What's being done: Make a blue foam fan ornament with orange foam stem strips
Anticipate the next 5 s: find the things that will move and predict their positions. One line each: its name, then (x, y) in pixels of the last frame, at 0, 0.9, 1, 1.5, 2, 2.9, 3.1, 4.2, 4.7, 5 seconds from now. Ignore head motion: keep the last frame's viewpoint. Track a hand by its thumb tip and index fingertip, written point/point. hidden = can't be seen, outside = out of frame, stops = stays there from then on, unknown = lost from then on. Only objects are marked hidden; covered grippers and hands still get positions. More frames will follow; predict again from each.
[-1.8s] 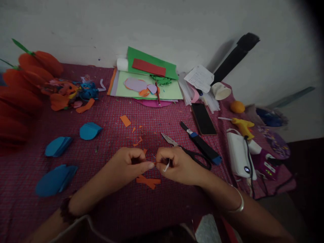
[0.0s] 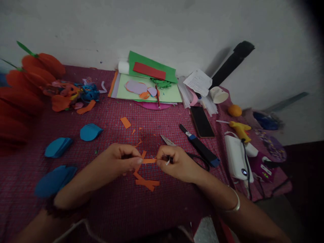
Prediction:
short orange foam strip: (149, 161) (148, 159) (149, 159) (149, 158) (136, 148) (136, 89) (131, 89) stops
white tape backing strip: (168, 162) (165, 155) (164, 156) (164, 158) (158, 158) (156, 157) (155, 158) hidden hidden (147, 118)
orange foam oval piece: (144, 95) (144, 95) (144, 95) (144, 95) (144, 95) (144, 95) (144, 95) (139, 114) (145, 125) (147, 122)
left hand: (143, 160)/(138, 170) (153, 158)/(149, 161) (149, 153)/(148, 158) (147, 145)/(148, 155) (140, 144)/(134, 150) (143, 86)/(141, 86) (138, 83)/(134, 83) (139, 114)/(136, 118) (150, 120)/(148, 122) (149, 134)/(148, 149)
right hand: (158, 164)/(162, 166) (151, 163)/(156, 165) (153, 162)/(158, 165) (153, 161)/(158, 165) (155, 159)/(156, 163) (162, 159)/(158, 160) (161, 157)/(158, 159) (131, 111)/(135, 113) (148, 120)/(146, 122) (145, 112)/(147, 118)

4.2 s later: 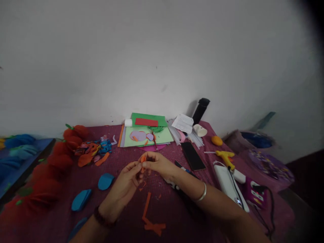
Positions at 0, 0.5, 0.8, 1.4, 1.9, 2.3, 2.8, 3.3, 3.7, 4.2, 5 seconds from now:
white tape backing strip: hidden hidden (149, 159) (169, 168) stops
orange foam oval piece: (144, 161) (148, 167) (150, 163) (163, 135) (142, 143) stops
red pencil: (154, 140) (154, 140) (154, 140) (154, 140) (155, 138) (156, 136) (156, 134) (147, 135) (149, 134) (150, 135) (150, 137)
left hand: (145, 165)/(143, 167) (152, 165)/(151, 166) (152, 177)/(153, 189) (141, 146)/(142, 147) (136, 144)/(136, 147) (137, 148)/(142, 144) (139, 149)/(143, 144) (137, 150)/(141, 145) stops
right hand: (141, 165)/(142, 164) (150, 164)/(149, 166) (148, 157)/(149, 161) (162, 132)/(162, 136) (143, 138)/(145, 141) (146, 135)/(147, 137) (157, 136)/(154, 131) (146, 136)/(143, 137) (150, 133)/(146, 132) (146, 132)/(144, 135) (144, 138)/(143, 139)

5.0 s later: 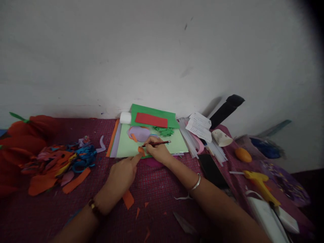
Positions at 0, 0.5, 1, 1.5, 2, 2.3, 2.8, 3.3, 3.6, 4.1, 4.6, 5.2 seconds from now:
left hand: (133, 164)/(141, 154) (132, 161)/(136, 148) (129, 151)/(137, 144) (130, 154)/(138, 147) (130, 156)/(138, 147) (130, 155)/(137, 147) (130, 157)/(136, 146) (134, 161)/(140, 152) (134, 161)/(140, 152) (134, 161)/(140, 152) (135, 163)/(141, 156) (136, 163)/(140, 157)
right hand: (147, 145)/(146, 147) (147, 146)/(146, 147) (147, 146)/(146, 148) (148, 147)/(147, 149) (149, 148)/(150, 151) (148, 150)/(150, 153) (149, 147)/(148, 149) stops

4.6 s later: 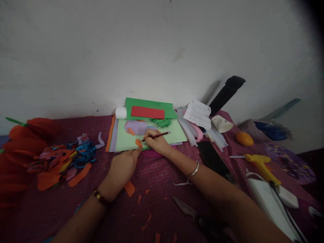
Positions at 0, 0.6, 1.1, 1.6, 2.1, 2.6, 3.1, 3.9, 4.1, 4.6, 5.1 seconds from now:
left hand: (134, 156)/(140, 149) (134, 156)/(139, 150) (135, 155)/(140, 151) (134, 155)/(139, 150) (135, 155)/(139, 150) (136, 155)/(139, 150) (131, 143)/(133, 140) (134, 140)/(136, 143) (132, 141)/(135, 144) (127, 143)/(136, 141) (130, 147)/(135, 142)
right hand: (147, 139)/(145, 141) (147, 138)/(145, 141) (143, 141)/(142, 143) (147, 140)/(145, 143) (145, 140)/(144, 143) (144, 142)/(143, 146) (146, 134)/(145, 137) (146, 135)/(145, 137) (146, 137)/(143, 139) (145, 140)/(143, 141) (142, 138)/(138, 139)

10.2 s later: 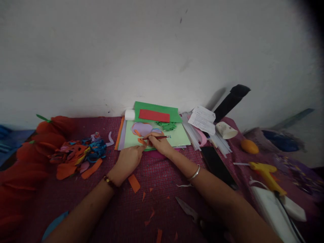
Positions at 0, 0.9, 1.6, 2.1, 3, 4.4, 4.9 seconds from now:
right hand: (150, 137)/(144, 140) (150, 135)/(144, 137) (148, 139)/(146, 141) (150, 138)/(149, 140) (149, 138)/(147, 139) (152, 138)/(150, 140) (153, 137)/(151, 140)

